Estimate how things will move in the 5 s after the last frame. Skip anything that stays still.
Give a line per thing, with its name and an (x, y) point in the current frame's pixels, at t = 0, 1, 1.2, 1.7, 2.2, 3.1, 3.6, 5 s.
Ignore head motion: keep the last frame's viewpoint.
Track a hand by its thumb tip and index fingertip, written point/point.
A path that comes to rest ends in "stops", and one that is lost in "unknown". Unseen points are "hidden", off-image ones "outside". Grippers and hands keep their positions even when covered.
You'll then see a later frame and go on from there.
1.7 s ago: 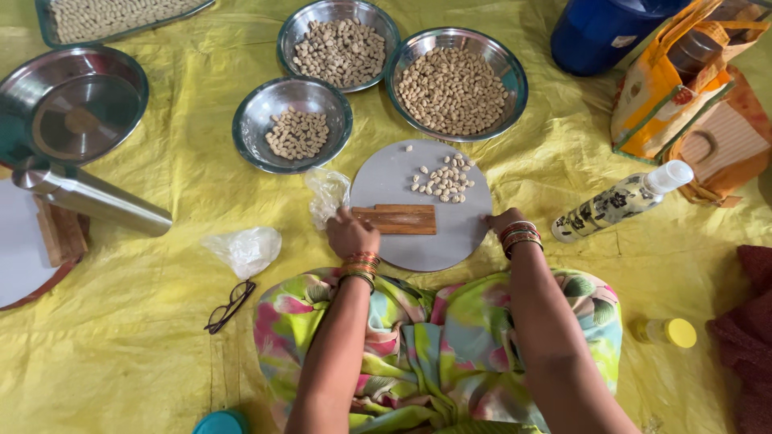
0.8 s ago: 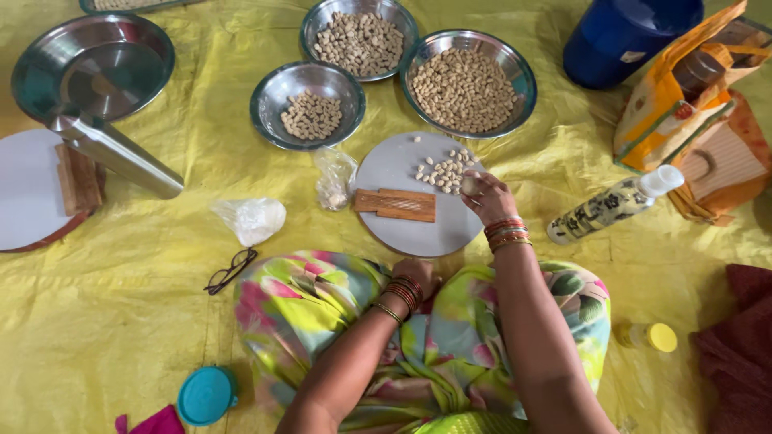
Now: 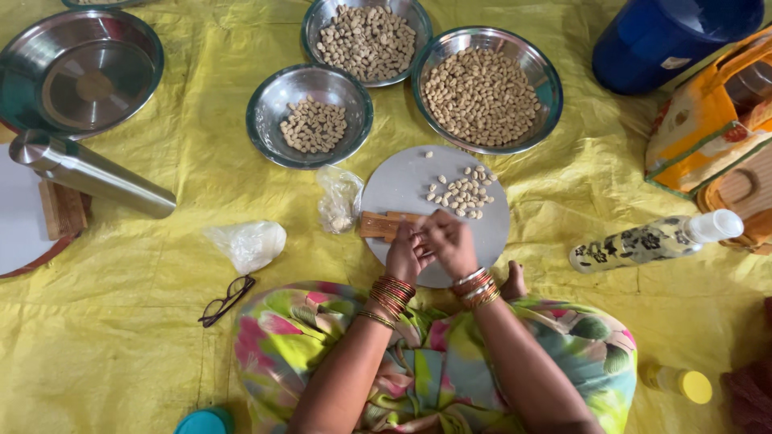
small steel bowl with a few dough shells: (310, 116) (320, 122) (321, 119) (285, 140) (273, 129) (281, 139) (277, 149) (271, 146)
large steel bowl full of dough shells: (487, 90) (487, 90) (492, 86) (482, 89) (524, 117) (500, 101) stops
shallow steel bowl of pale dough shells: (367, 36) (367, 36) (367, 36) (367, 36) (367, 36) (362, 45) (381, 93) (367, 82)
left hand: (403, 222)/(422, 230) (308, 164)/(306, 177) (302, 164)/(303, 172) (269, 187)/(268, 202) (262, 165)/(248, 166) (334, 179)/(320, 177) (330, 182)/(310, 181) (333, 172)/(321, 173)
right hand: (428, 225)/(424, 226) (383, 123)/(384, 107) (416, 106)/(429, 82) (433, 132)/(446, 132) (465, 141)/(476, 146) (379, 125)/(375, 105) (401, 117)/(401, 104) (386, 86)/(398, 74)

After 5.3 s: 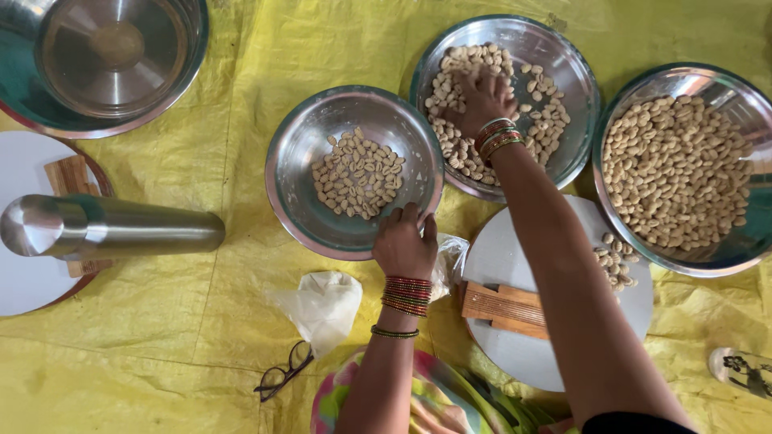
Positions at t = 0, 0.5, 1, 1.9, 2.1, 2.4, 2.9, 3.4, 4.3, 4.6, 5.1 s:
large steel bowl full of dough shells: (689, 169) (689, 169) (689, 169) (689, 169) (689, 169) (689, 169) (689, 169) (689, 169) (689, 169) (682, 170) (670, 157)
right hand: (438, 114)/(459, 75) (489, 90)/(494, 68) (446, 147)/(439, 121) (438, 144)/(429, 114) (486, 136)/(485, 107) (493, 173)/(471, 163) (502, 163)/(507, 131) (472, 175)/(458, 140) (495, 166)/(502, 136) (581, 164)/(612, 137) (569, 184)/(577, 148)

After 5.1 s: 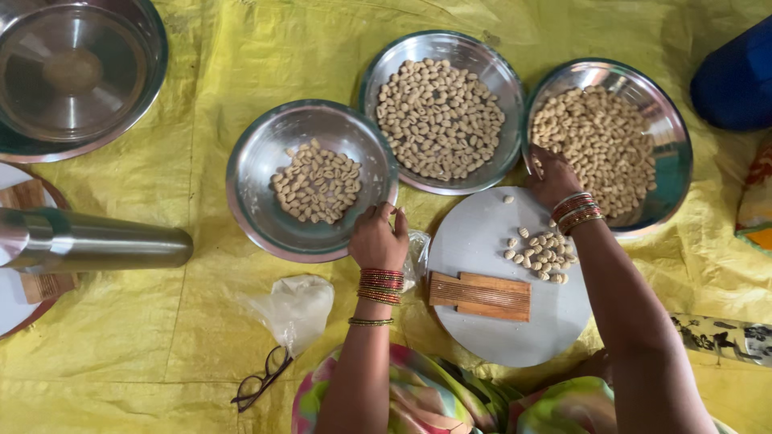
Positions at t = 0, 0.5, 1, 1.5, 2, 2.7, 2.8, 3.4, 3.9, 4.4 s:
small steel bowl with a few dough shells: (312, 180) (303, 182) (285, 173) stops
ridged wooden paddle: (480, 295) (480, 295) (477, 305) (460, 276) stops
small lump of dough: hidden hidden hidden hidden hidden (483, 278) (486, 280) (466, 278) hidden hidden
left hand: (400, 211)/(392, 213) (395, 210)/(376, 193) (432, 233)/(424, 216) (475, 308)/(480, 302) (489, 294)/(493, 271) (484, 271)/(472, 256) (488, 272)/(474, 256) (472, 273)/(468, 254) (461, 268)/(448, 261) (478, 292)/(466, 284)
right hand: (526, 180)/(531, 148) (508, 212)/(512, 179) (515, 336)/(516, 307) (485, 345)/(482, 328) (495, 314)/(488, 304) (490, 290)/(496, 282) (496, 291)/(500, 285) (568, 270)/(569, 260) (512, 264)/(510, 258) (498, 275)/(494, 271)

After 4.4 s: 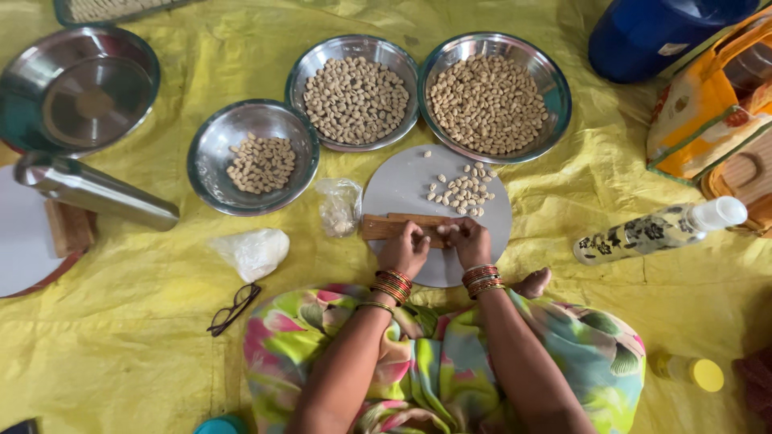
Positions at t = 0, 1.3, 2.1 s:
left hand: (428, 238)/(418, 233) (476, 301)/(469, 296) (361, 232)/(352, 223)
right hand: (447, 226)/(445, 224) (469, 232)/(472, 224) (457, 221)/(455, 216)

